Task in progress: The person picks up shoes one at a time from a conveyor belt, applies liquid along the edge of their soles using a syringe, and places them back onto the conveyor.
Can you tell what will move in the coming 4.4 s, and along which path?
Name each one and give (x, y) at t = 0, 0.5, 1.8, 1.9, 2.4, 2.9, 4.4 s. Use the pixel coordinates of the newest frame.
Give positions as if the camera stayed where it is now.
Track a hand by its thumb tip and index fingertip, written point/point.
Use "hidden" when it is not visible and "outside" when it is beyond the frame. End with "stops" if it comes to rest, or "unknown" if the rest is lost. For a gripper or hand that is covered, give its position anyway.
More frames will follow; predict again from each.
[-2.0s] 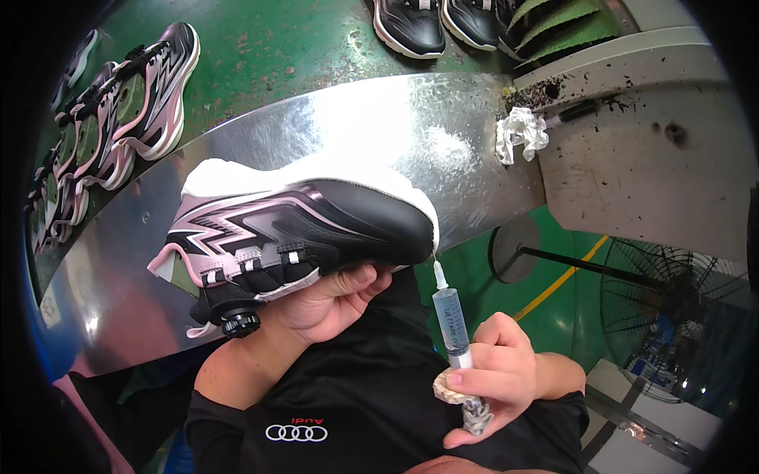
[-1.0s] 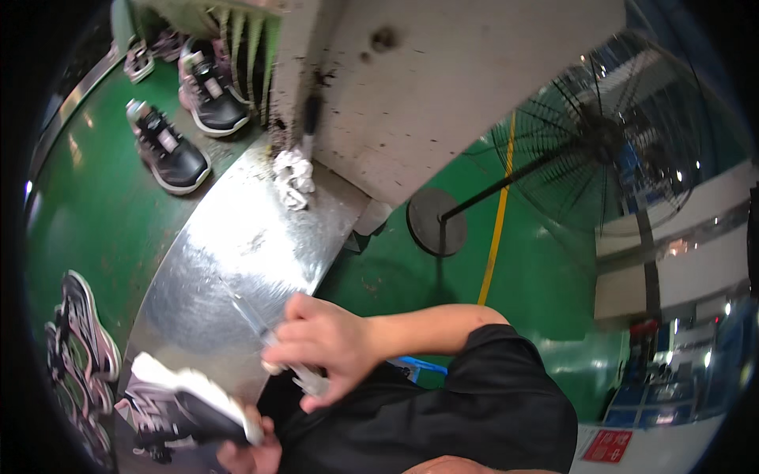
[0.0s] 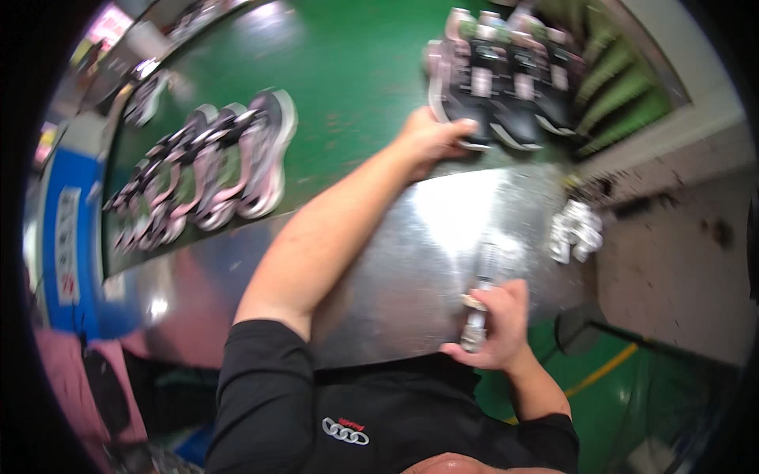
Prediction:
syringe with cloth-wrapped plunger: (482, 290) (490, 289) (504, 326) (495, 323) (323, 361) (289, 359) (351, 354)
black and pink sneaker: (263, 152) (266, 150) (331, 273) (300, 290) (241, 337) (230, 350) (256, 300)
left hand: (473, 126)/(468, 125) (269, 215)/(239, 182) (292, 206)/(294, 182) (259, 241)/(271, 194) (246, 332)/(245, 256) (260, 351)/(241, 282) (205, 266)/(242, 218)
right hand: (446, 345)/(477, 295) (446, 350)/(481, 296) (505, 411)/(519, 316) (518, 434)/(512, 319) outside/(324, 388) outside/(279, 385) (439, 472)/(360, 372)

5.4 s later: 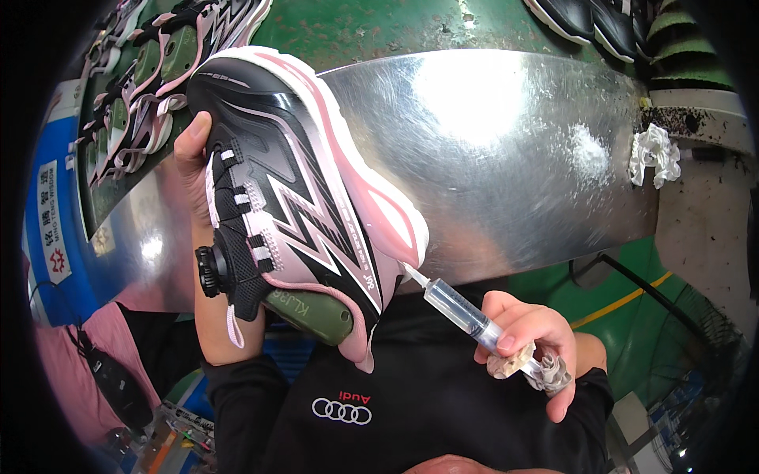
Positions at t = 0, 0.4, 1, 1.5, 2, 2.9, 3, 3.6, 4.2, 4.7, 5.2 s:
syringe with cloth-wrapped plunger: (467, 316) (462, 304) (431, 288) (431, 306) (458, 367) (552, 373) (550, 375) (525, 352) (587, 239) (559, 199) (527, 177)
black and pink sneaker: (302, 201) (283, 226) (278, 251) (309, 269) (333, 259) (385, 229) (386, 223) (386, 194) (328, 259) outside outside
left hand: (190, 116)/(239, 86) (176, 163)/(194, 162) (189, 287)/(200, 259) (275, 356)/(273, 294) (343, 368)/(366, 296) (465, 301)/(477, 206) (466, 295)/(481, 206) (465, 281)/(510, 240) (338, 379)/(382, 306) (463, 35)/(470, 42) (178, 101)/(155, 85)
right hand: (555, 426)/(496, 349) (541, 413)/(486, 331) (487, 402)/(449, 312) (475, 420)/(444, 337) (501, 472)/(465, 395) outside/(544, 435) outside/(533, 432) (483, 419)/(501, 397) (517, 310)/(576, 258) (501, 267)/(552, 207) (469, 275)/(513, 203)

